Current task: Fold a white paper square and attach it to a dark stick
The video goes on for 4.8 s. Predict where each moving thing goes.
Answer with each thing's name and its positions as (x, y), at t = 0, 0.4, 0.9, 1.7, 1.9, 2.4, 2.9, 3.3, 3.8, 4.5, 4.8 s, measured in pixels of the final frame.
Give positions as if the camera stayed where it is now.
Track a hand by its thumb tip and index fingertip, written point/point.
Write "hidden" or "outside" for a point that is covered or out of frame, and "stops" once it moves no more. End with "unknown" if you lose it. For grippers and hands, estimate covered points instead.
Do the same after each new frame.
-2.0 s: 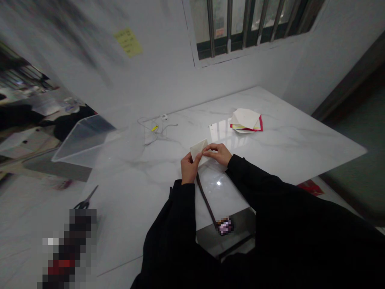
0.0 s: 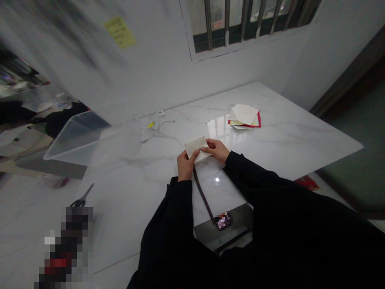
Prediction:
right hand: (200, 149)/(199, 144) (200, 150)/(198, 145) (199, 150)/(202, 139) (201, 147)/(201, 147) (201, 148)/(200, 148) (199, 151)/(199, 150) (200, 150)/(199, 150) (198, 150)/(202, 134) (198, 150)/(199, 147) stops

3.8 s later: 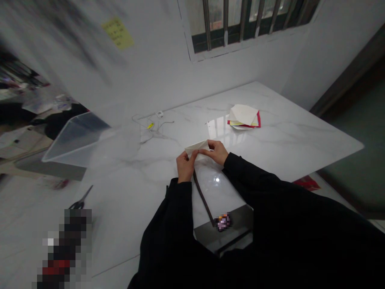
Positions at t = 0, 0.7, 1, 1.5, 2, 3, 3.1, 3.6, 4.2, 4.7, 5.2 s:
folded white paper square: (197, 149) (197, 149) (197, 148) (222, 128) (214, 140) (211, 151) (211, 153) (212, 153) (212, 152) (207, 153) (209, 146)
dark brown stick: (202, 193) (201, 193) (201, 193) (199, 191) (191, 190) (190, 190) (191, 190) (194, 188) (195, 190) stops
left hand: (199, 150)/(198, 149) (199, 150)/(197, 149) (198, 149)/(197, 150) (190, 153)/(187, 151) (191, 153)/(188, 148) (196, 153)/(193, 148) (198, 154)/(195, 148) (203, 156)/(201, 151) (206, 159)/(205, 153) (206, 161)/(206, 153) (204, 159)/(205, 153)
right hand: (197, 151)/(198, 148) (198, 152)/(197, 147) (198, 154)/(197, 148) (221, 131)/(221, 128) (215, 142)/(214, 138) (212, 153)/(210, 150) (212, 154)/(210, 151) (208, 154)/(209, 153) (207, 153)/(208, 153) (208, 155)/(205, 149) (210, 149)/(207, 141)

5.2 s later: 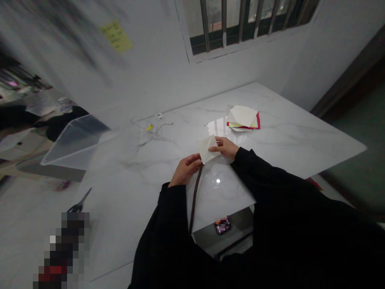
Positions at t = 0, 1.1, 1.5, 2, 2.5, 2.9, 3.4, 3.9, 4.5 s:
folded white paper square: (208, 149) (198, 135) (198, 135) (199, 136) (198, 136) (200, 136) (202, 137) (203, 137) (199, 137)
dark brown stick: (195, 195) (193, 183) stops
left hand: (203, 161)/(203, 155) (195, 158)/(193, 150) stops
right hand: (209, 151)/(206, 143) (215, 142)/(219, 128) (212, 155)/(209, 158) (213, 147)/(216, 138) (210, 149)/(209, 150) (214, 143)/(212, 139) (215, 143)/(215, 131) (215, 155)/(210, 146) (214, 152)/(210, 150)

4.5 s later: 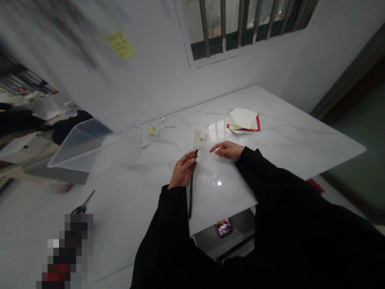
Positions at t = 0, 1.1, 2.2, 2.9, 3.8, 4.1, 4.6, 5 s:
right hand: (215, 154)/(210, 151) (217, 164)/(214, 168) (218, 148)/(212, 139) (218, 153)/(216, 153) (215, 165)/(211, 167) (217, 150)/(212, 149) (214, 158)/(214, 163) (214, 155)/(212, 158)

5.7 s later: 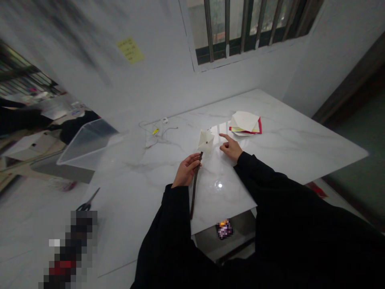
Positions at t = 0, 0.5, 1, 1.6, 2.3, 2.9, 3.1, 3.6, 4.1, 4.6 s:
right hand: (222, 148)/(219, 135) (220, 150)/(214, 139) (220, 154)/(217, 156) (220, 153)/(218, 155) (219, 163)/(213, 163) (218, 149)/(216, 149) (220, 147)/(216, 147) (220, 148)/(216, 142) (221, 147)/(221, 138) (220, 148)/(223, 133)

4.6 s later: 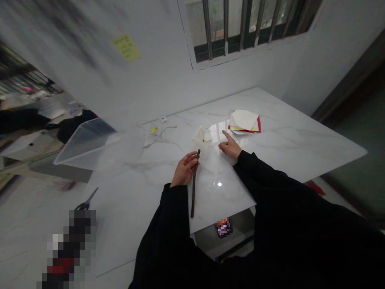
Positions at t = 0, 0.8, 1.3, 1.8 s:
right hand: (219, 147)/(222, 132) (218, 160)/(215, 164) (217, 154)/(214, 157) (220, 157)/(213, 155)

